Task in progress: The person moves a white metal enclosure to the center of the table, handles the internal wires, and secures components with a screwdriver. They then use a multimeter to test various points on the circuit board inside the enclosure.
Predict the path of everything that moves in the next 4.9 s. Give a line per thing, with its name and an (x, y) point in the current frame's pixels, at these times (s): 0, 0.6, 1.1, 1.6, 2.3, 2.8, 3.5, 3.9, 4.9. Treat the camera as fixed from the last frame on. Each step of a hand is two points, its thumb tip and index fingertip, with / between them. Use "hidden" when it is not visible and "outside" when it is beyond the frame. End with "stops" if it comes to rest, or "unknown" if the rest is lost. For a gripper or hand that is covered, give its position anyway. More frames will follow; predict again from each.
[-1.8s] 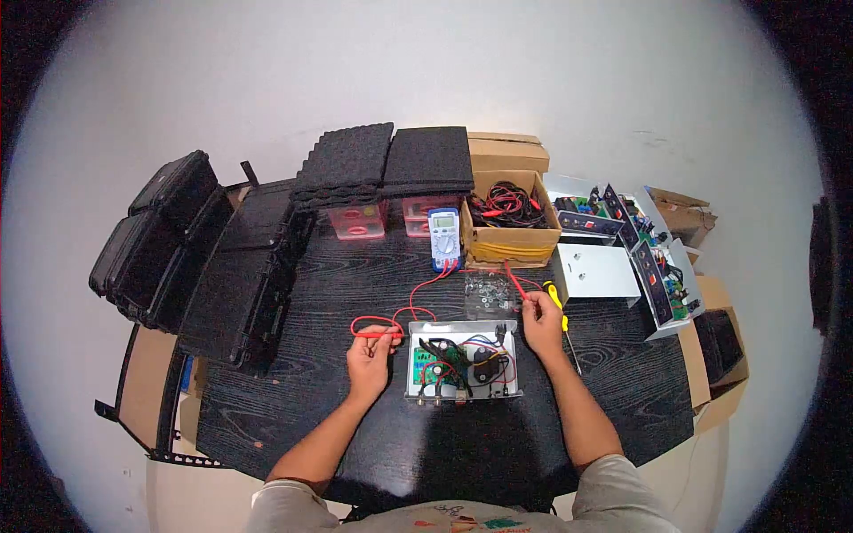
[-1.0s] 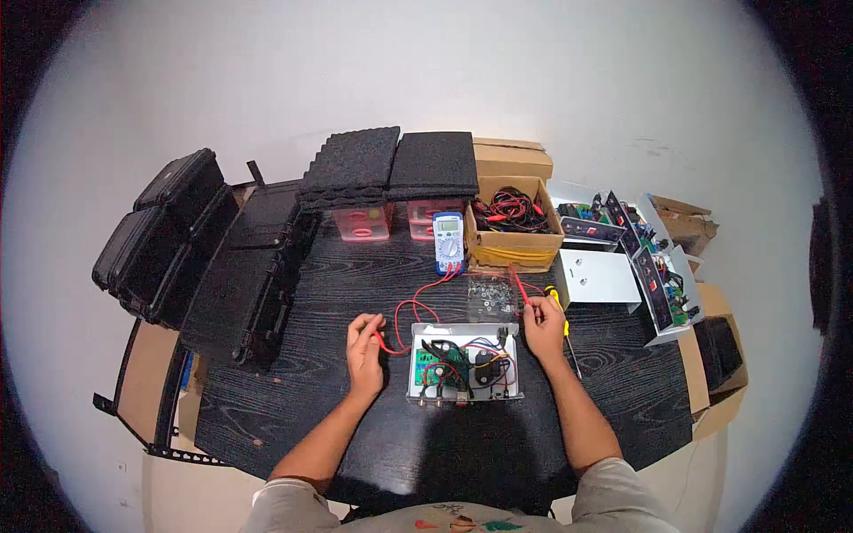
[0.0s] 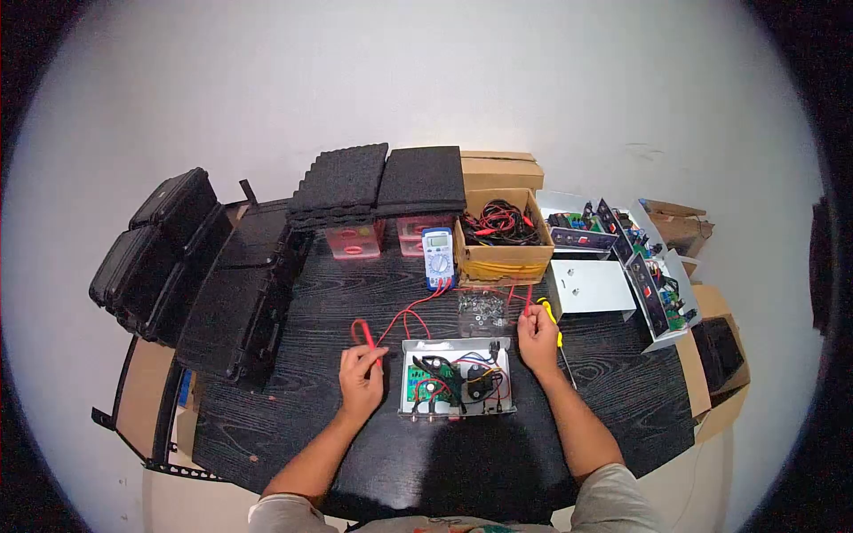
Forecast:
red multimeter test probe: (369, 338) (384, 349) (387, 354) stops
red multimeter test probe: (528, 305) (495, 291) (446, 352) (443, 360) (444, 360) (444, 362) (444, 358) (440, 358) (439, 351)
left hand: (379, 363)/(384, 350) (397, 361)/(386, 342) (401, 366)/(399, 360) stops
right hand: (521, 317)/(525, 316) (483, 302)/(484, 300) (428, 370)/(426, 365) (430, 380)/(422, 378) (430, 382)/(420, 378) (430, 381)/(422, 378) (430, 376)/(422, 373) (428, 374)/(420, 371) (425, 371)/(419, 367)

